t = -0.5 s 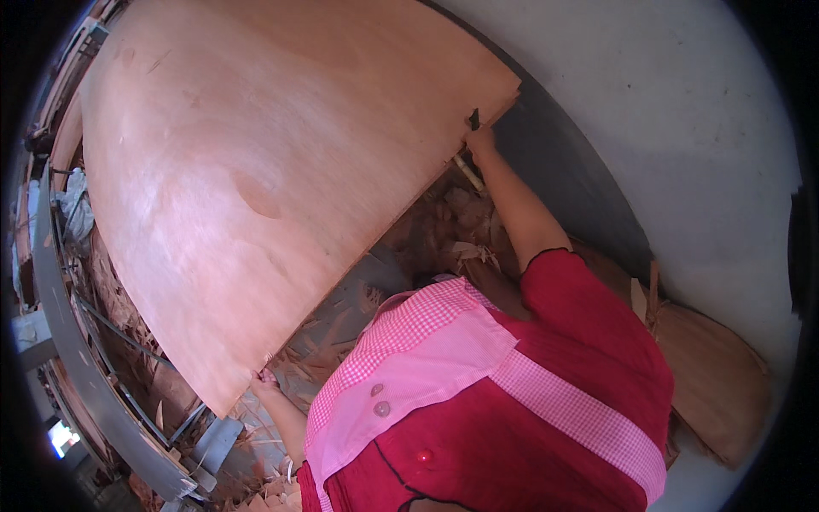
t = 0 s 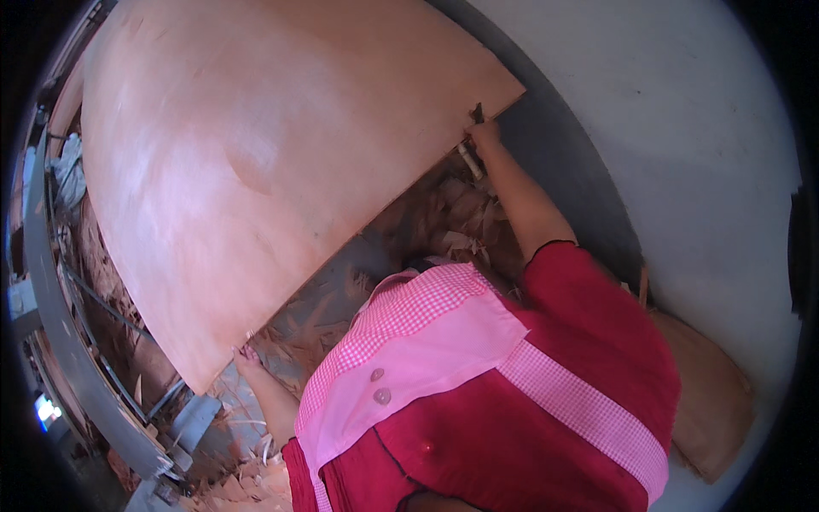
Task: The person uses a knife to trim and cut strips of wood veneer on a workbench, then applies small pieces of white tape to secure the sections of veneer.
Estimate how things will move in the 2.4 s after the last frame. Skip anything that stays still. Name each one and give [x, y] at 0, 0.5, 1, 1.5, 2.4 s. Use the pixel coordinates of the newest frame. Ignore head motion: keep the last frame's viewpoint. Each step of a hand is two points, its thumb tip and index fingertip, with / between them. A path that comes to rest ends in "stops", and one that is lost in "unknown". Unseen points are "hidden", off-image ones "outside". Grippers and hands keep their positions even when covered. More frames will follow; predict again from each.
large wood veneer sheet: [262, 143] [262, 153] [275, 156] stops
long bamboo stick: [470, 161] [516, 112] [564, 64] [476, 44] [318, 109]
small dark knife: [477, 114] [457, 145] [623, 144] [559, 160] [352, 232]
left hand: [229, 345]/[237, 343] [287, 302]/[269, 282] [281, 295]/[276, 276] [291, 286]/[271, 275] [273, 236]/[268, 243]
right hand: [465, 128]/[467, 114] [456, 151]/[468, 140] [609, 141]/[619, 140] [535, 161]/[541, 168] [358, 231]/[335, 227]

